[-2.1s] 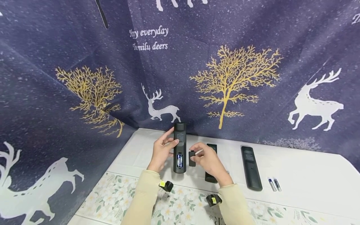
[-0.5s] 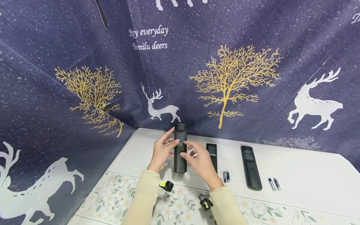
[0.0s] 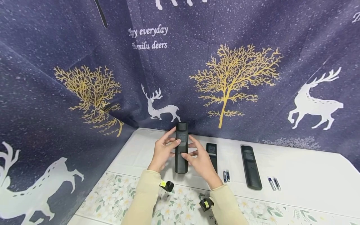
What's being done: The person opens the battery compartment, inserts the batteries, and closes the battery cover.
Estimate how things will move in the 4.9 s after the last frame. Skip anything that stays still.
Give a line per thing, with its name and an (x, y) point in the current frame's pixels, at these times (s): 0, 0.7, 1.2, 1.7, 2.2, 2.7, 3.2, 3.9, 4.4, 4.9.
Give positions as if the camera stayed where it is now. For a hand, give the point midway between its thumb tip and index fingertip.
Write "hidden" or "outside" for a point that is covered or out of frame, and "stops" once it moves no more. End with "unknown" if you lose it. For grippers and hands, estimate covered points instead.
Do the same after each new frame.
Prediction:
black remote control: (182, 148) (182, 148) (182, 152) (181, 155) (182, 158) stops
black battery cover: (181, 162) (182, 162) (181, 166) (180, 169) stops
left hand: (177, 134) (177, 134) (177, 137) (176, 142) (177, 146) (178, 149) (179, 150) (179, 151) (181, 142) (188, 141)
right hand: (185, 145) (185, 144) (186, 148) (184, 155) (184, 158) (182, 160) (182, 161) (182, 162) (187, 154) (202, 152)

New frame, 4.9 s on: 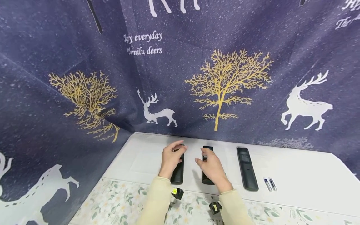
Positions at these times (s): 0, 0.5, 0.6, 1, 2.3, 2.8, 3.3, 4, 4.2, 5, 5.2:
black remote control: (208, 165) (208, 165) (208, 165) (208, 165) (208, 163) (207, 160) (205, 157) stops
black battery cover: (209, 174) (209, 174) (209, 174) (209, 174) (208, 174) (208, 171) (206, 169) stops
left hand: (185, 144) (198, 146) (200, 147) (204, 150) (202, 152) (202, 147) (200, 143) stops
right hand: (198, 154) (209, 154) (213, 155) (215, 155) (208, 159) (207, 158) (204, 161) stops

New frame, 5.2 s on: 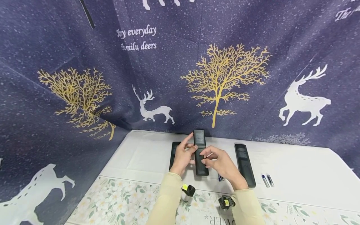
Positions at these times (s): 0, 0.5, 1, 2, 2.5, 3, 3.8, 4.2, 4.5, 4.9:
black battery cover: (202, 164) (202, 161) (211, 155) (219, 155) (219, 158) stops
right hand: (201, 158) (203, 156) (212, 151) (222, 152) (222, 156) (221, 158) (215, 158) (214, 167) (217, 174) (217, 177)

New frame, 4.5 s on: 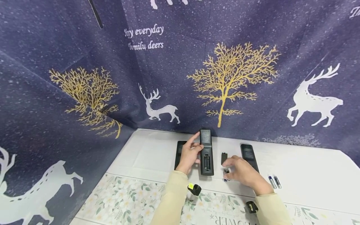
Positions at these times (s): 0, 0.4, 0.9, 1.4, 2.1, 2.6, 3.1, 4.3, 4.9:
blue and silver battery: (225, 177) (225, 177) (225, 174) (224, 175) (220, 163) (212, 161) stops
right hand: (223, 174) (223, 177) (224, 178) (222, 174) (219, 160) (212, 160) (212, 165) (210, 157) (211, 154)

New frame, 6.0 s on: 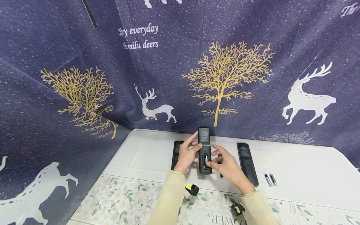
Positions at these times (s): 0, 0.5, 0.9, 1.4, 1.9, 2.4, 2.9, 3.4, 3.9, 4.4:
blue and silver battery: (221, 177) (221, 177) (221, 177) (221, 172) (222, 173) (220, 169) (216, 163) (210, 158) (207, 160) (206, 161)
right hand: (209, 153) (215, 156) (218, 167) (220, 174) (221, 173) (219, 168) (215, 160) (209, 157) (207, 157) (205, 158)

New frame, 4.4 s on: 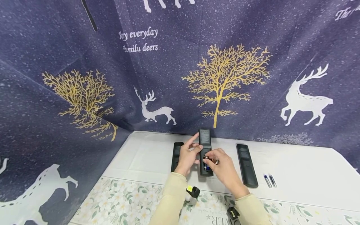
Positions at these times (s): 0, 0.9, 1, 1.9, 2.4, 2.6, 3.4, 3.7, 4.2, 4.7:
right hand: (204, 159) (211, 149) (211, 149) (211, 150) (220, 145) (221, 146) (221, 155) (221, 157) stops

